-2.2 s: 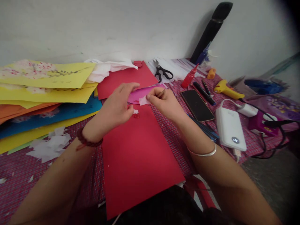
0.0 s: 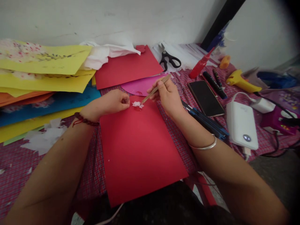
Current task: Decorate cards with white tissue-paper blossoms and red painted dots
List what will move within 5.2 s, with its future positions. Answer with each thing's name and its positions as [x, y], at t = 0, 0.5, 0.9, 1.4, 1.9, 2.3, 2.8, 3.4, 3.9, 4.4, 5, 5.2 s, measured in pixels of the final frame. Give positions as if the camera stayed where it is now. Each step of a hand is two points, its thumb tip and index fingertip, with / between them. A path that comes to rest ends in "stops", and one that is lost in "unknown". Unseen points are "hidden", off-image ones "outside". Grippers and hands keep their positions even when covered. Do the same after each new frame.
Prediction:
wooden stick tool: [156, 89] [162, 86] [156, 89] [155, 89] [160, 86] [166, 86] [165, 86] [160, 87] [160, 88] [161, 88] [153, 90] [145, 98]
small white tissue piece: hidden hidden hidden hidden hidden hidden hidden hidden hidden [66, 140] [123, 98] [124, 103]
left hand: [128, 106]/[126, 109] [126, 107]/[126, 109] [125, 106]/[126, 108] [141, 106]/[137, 108] [136, 104]/[135, 105] [71, 113]/[79, 111] [51, 131]/[50, 135] [107, 110]/[106, 113] [42, 127]/[46, 133] [68, 140]/[73, 136] [122, 99]/[121, 103] [124, 103]/[122, 107]
right hand: [155, 77]/[151, 84] [165, 71]/[158, 82] [159, 77]/[152, 84] [156, 78]/[153, 85] [165, 74]/[162, 81] [170, 80]/[166, 81] [169, 81]/[164, 82] [164, 78]/[161, 83] [164, 81]/[161, 84] [162, 78]/[161, 83] [152, 83]/[150, 89] [142, 94]/[138, 99]

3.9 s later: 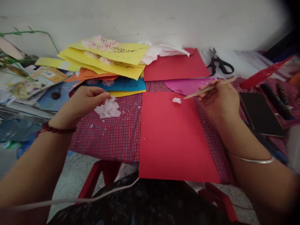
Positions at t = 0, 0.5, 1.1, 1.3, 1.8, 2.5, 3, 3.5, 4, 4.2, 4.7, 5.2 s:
wooden stick tool: [210, 89] [211, 89] [207, 87] [197, 93] [200, 89] [198, 90] [199, 89] [193, 90] [193, 90] [204, 86] [202, 87] [207, 86]
small white tissue piece: hidden [118, 112] [171, 90] [169, 95] [171, 99] [173, 99] [176, 100] stops
left hand: [112, 96]/[110, 102] [118, 113]/[119, 111] [167, 91]/[165, 95] [166, 96]/[163, 99] [166, 99]/[165, 104] [168, 101]/[168, 106] [173, 101]/[175, 105] [173, 101]/[174, 105] [170, 100]/[170, 104] [170, 100]/[170, 103] [168, 101]/[170, 102] [171, 99]/[169, 101]
right hand: [216, 82]/[213, 84] [216, 79]/[213, 84] [211, 80]/[202, 86] [199, 88]/[188, 93] [201, 86]/[187, 91] [200, 85]/[187, 91] [203, 83]/[189, 87] [195, 85]/[183, 88] [192, 85]/[183, 91] [207, 79]/[194, 84] [205, 82]/[191, 80] [212, 76]/[201, 82]

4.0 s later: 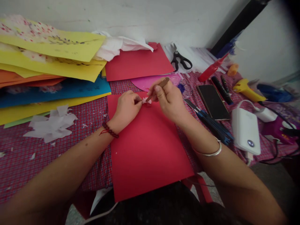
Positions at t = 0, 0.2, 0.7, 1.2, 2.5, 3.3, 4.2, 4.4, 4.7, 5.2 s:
wooden stick tool: [157, 90] [166, 86] [165, 86] [169, 85] [171, 87] [174, 87] [167, 87] [177, 83] [175, 86] [184, 79]
small white tissue piece: hidden hidden hidden hidden hidden [135, 99] [144, 109] [154, 108] [151, 103] [152, 100]
left hand: [139, 101]/[140, 105] [140, 101]/[139, 105] [138, 102]/[140, 104] [141, 100]/[139, 102] [46, 117]/[44, 119] [137, 97]/[134, 95] [148, 108]/[143, 108] [151, 108]/[151, 103] [152, 103]/[148, 103] [153, 98]/[151, 94]
right hand: [154, 86]/[148, 92] [167, 79]/[157, 83] [166, 81]/[155, 79] [171, 75]/[163, 81] [173, 81]/[171, 82] [176, 72]/[172, 81] [170, 73]/[168, 82] [180, 68]/[175, 78] [178, 70]/[174, 79] [188, 66]/[179, 72]

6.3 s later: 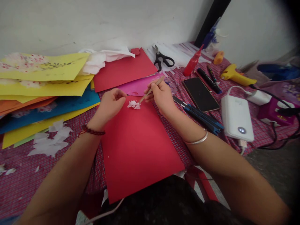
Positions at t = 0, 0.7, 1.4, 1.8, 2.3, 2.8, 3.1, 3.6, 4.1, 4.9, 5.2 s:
wooden stick tool: [151, 90] [156, 86] [153, 88] [155, 86] [152, 87] [151, 88] [159, 84] [150, 94] [147, 97] [147, 92] [140, 95]
small white tissue piece: hidden hidden hidden hidden hidden hidden hidden hidden [60, 135] [90, 114] [120, 107]
left hand: [126, 99]/[127, 99] [130, 107]/[139, 105] [133, 99]/[135, 102] [131, 107]/[137, 108] [135, 102]/[136, 105] [132, 99]/[135, 103] [101, 99]/[104, 94] [37, 148]/[40, 150] [68, 136]/[66, 131] [91, 111]/[91, 115] [122, 109]/[121, 106]
right hand: [151, 83]/[150, 85] [154, 72]/[153, 81] [151, 74]/[150, 83] [153, 73]/[152, 81] [150, 75]/[149, 82] [147, 77]/[149, 84] [161, 75]/[158, 79] [150, 89]/[146, 90] [147, 91]/[144, 93] [147, 81]/[147, 87] [138, 86]/[141, 93]

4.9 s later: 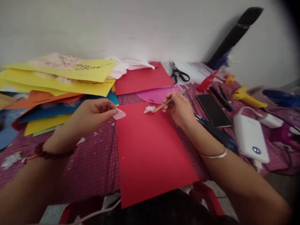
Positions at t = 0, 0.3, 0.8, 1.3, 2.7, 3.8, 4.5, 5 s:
wooden stick tool: [169, 101] [166, 103] [167, 101] [179, 96] [168, 100] [171, 98] [174, 102] [173, 102]
small white tissue piece: [119, 114] [143, 111] [145, 116] [152, 111] [154, 111] [153, 109] hidden hidden
left hand: [121, 111]/[118, 115] [143, 113]/[143, 111] [145, 114]/[146, 116] [150, 110]/[148, 108] [150, 111]/[151, 114] [143, 101]/[147, 103] [75, 119]/[89, 114] [96, 114]/[96, 119]
right hand: [171, 91]/[170, 97] [166, 95]/[164, 101] [164, 95]/[163, 101] [177, 89]/[172, 95] [165, 93]/[161, 97] [169, 91]/[168, 96] [170, 97]/[170, 97] [170, 96]/[170, 96]

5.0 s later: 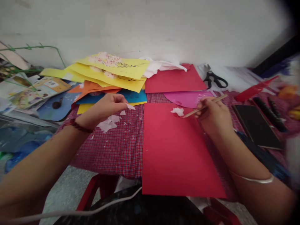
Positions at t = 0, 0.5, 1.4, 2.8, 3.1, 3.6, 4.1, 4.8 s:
wooden stick tool: [204, 107] [195, 110] [204, 109] [190, 107] [201, 103] [199, 103] [211, 102] [211, 104]
small white tissue piece: [130, 107] [178, 119] [167, 104] [176, 110] [177, 109] [177, 109] hidden hidden
left hand: [128, 105]/[127, 110] [174, 117]/[170, 120] [166, 102]/[163, 106] [170, 111]/[171, 115] [173, 109]/[171, 112] [170, 107]/[172, 110] [121, 113]/[122, 113] [143, 113]/[138, 111]
right hand: [202, 100]/[203, 100] [176, 118]/[183, 116] [199, 99]/[198, 102] [182, 105]/[180, 105] [197, 95]/[194, 98] [196, 93]/[194, 99] [210, 93]/[210, 96] [207, 94]/[203, 100]

